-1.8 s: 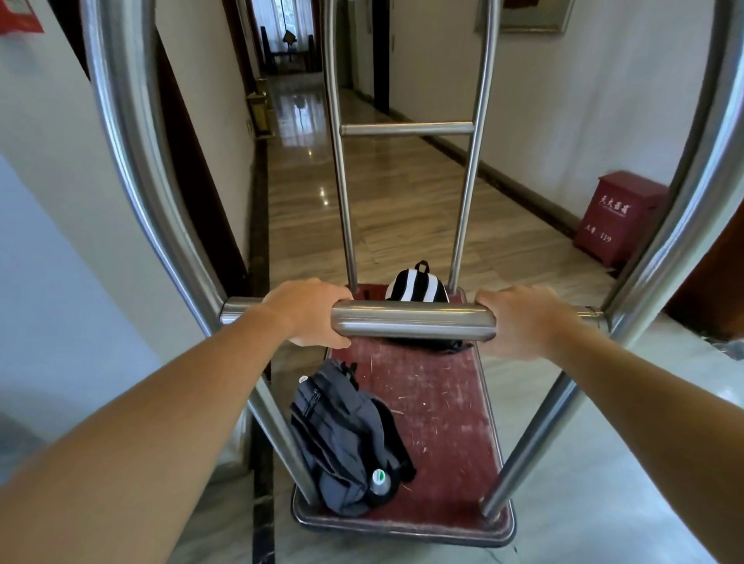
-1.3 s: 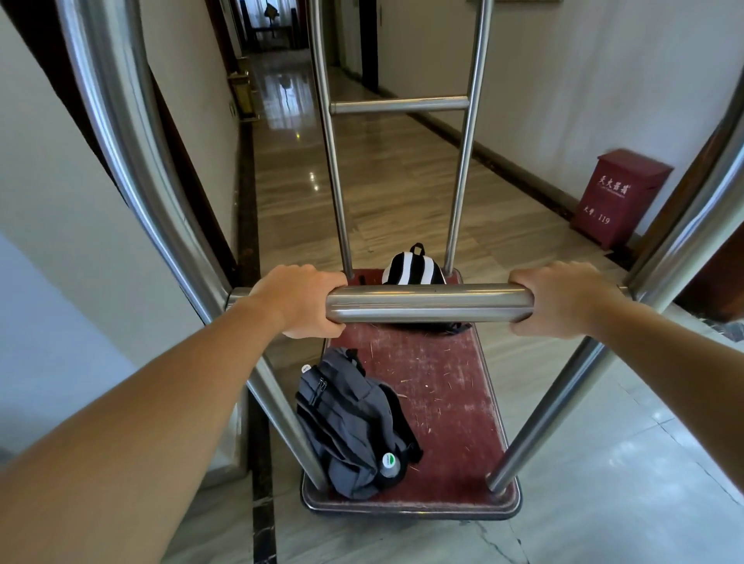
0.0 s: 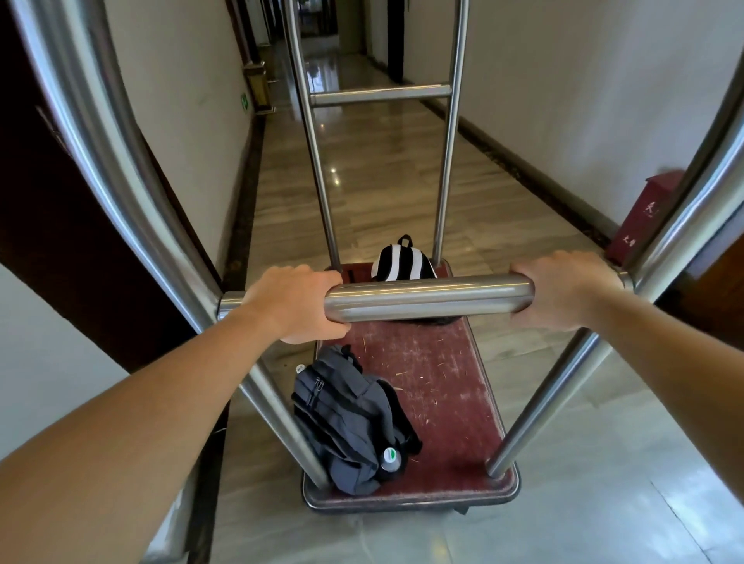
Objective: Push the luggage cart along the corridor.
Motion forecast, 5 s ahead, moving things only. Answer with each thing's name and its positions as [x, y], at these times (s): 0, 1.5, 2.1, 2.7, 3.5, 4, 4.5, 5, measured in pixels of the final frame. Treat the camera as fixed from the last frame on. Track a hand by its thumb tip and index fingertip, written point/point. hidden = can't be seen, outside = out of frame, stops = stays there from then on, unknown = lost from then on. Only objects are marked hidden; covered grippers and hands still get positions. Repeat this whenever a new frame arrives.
steel luggage cart with red platform: [424, 299] [382, 133] [399, 103] [376, 83] [387, 64] [389, 56] [386, 48] [394, 42]
left hand: [352, 323]/[341, 295] [347, 147]/[339, 139] [374, 114]/[365, 109] [355, 93]/[350, 90] [370, 72]/[365, 70] [373, 64]/[369, 61] [372, 55]/[368, 54] [382, 48]/[378, 46]
right hand: [511, 315]/[517, 292] [420, 144]/[424, 135] [430, 112]/[433, 104] [402, 90]/[405, 84] [408, 69]/[410, 65] [406, 59]/[409, 57] [402, 52]/[405, 49] [409, 45]/[410, 41]

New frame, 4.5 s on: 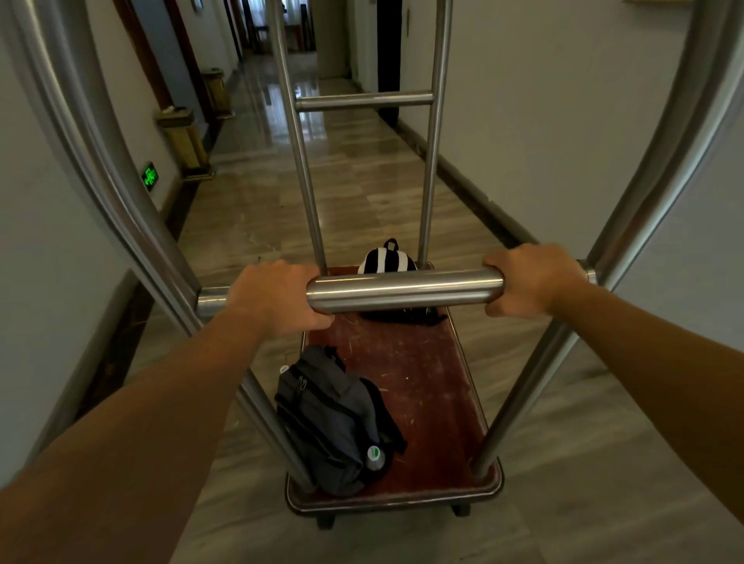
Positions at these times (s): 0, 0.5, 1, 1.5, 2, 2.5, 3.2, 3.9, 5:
steel luggage cart with red platform: [402, 290] [418, 196] [414, 148] [393, 120] [385, 98] [377, 84] [355, 69] [333, 62] [307, 54]
left hand: [335, 319]/[319, 293] [376, 212]/[362, 198] [384, 160]/[370, 154] [368, 128]/[358, 122] [364, 106]/[355, 103] [361, 89]/[352, 87] [341, 75]/[335, 72] [320, 65]/[314, 64] [295, 58]/[291, 56]
right hand: [478, 307]/[487, 285] [471, 200]/[475, 187] [456, 153]/[458, 143] [426, 122]/[427, 112] [411, 99]/[412, 94] [400, 86]/[400, 79] [374, 72]/[375, 66] [349, 64]/[349, 59] [321, 55]/[321, 53]

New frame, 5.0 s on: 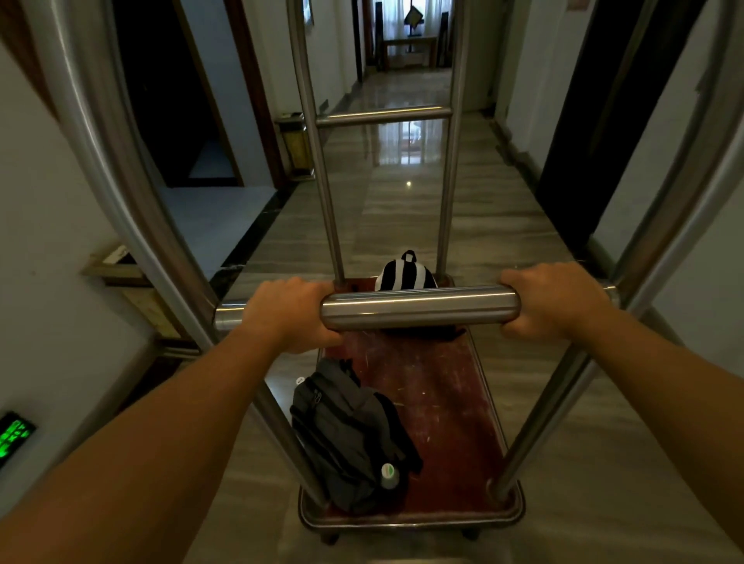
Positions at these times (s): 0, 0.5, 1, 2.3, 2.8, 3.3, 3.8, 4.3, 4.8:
steel luggage cart with red platform: [418, 308] [452, 215] [412, 176] [325, 124] [309, 111] [301, 103] [297, 95] [291, 89] [290, 86]
left hand: [347, 331]/[334, 304] [409, 229]/[392, 216] [379, 187]/[367, 178] [302, 129]/[299, 123] [290, 115]/[290, 111] [286, 105]/[287, 101] [285, 96]/[287, 94] [282, 91]/[285, 87] [283, 87]/[288, 84]
right hand: [497, 324]/[502, 296] [507, 216]/[507, 203] [458, 181]/[459, 170] [348, 129]/[354, 124] [325, 114]/[333, 110] [314, 108]/[320, 104] [304, 100]/[311, 97] [294, 94]/[298, 91] [291, 93]/[294, 88]

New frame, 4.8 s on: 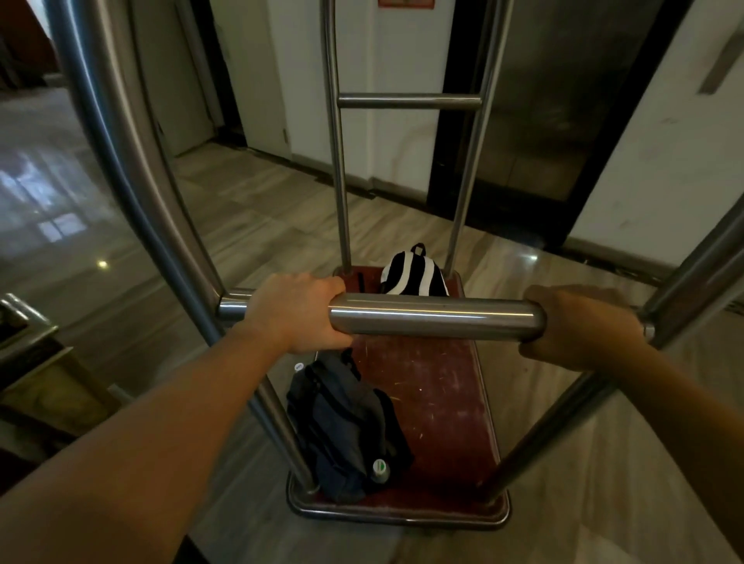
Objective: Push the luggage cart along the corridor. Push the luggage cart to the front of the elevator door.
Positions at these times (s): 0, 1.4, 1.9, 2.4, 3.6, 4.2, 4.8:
steel luggage cart with red platform: [430, 317] [28, 414] outside outside [253, 201] [335, 150] [399, 125]
left hand: [360, 335]/[343, 306] outside outside outside [214, 198]/[221, 184] [303, 151]/[309, 141] [371, 126]/[374, 118]
right hand: [517, 345]/[521, 317] [79, 485]/[109, 460] outside outside [282, 229]/[300, 217] [360, 167]/[372, 157] [425, 135]/[434, 128]

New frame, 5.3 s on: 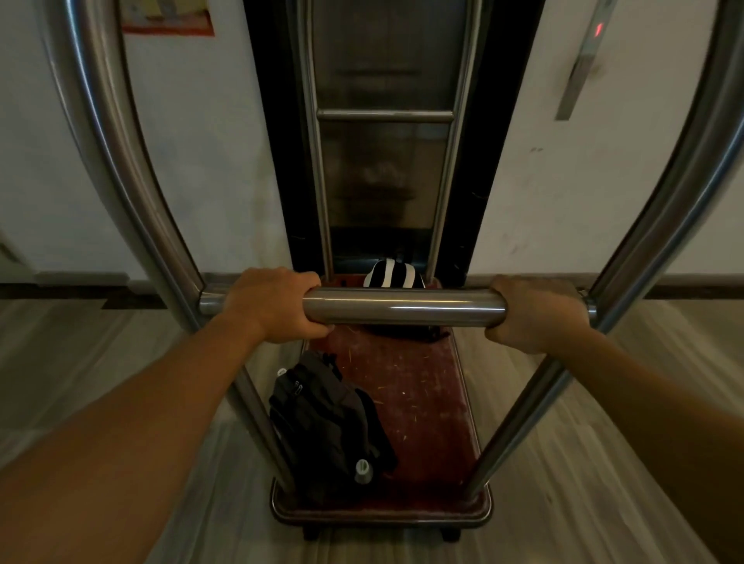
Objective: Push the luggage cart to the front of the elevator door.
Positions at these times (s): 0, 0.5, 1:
steel luggage cart with red platform: [402, 306] [384, 237] [381, 221]
left hand: [332, 323]/[319, 296] [333, 250]/[319, 231] [333, 233]/[323, 218]
right hand: [480, 322]/[487, 300] [448, 253]/[453, 237] [438, 235]/[443, 221]

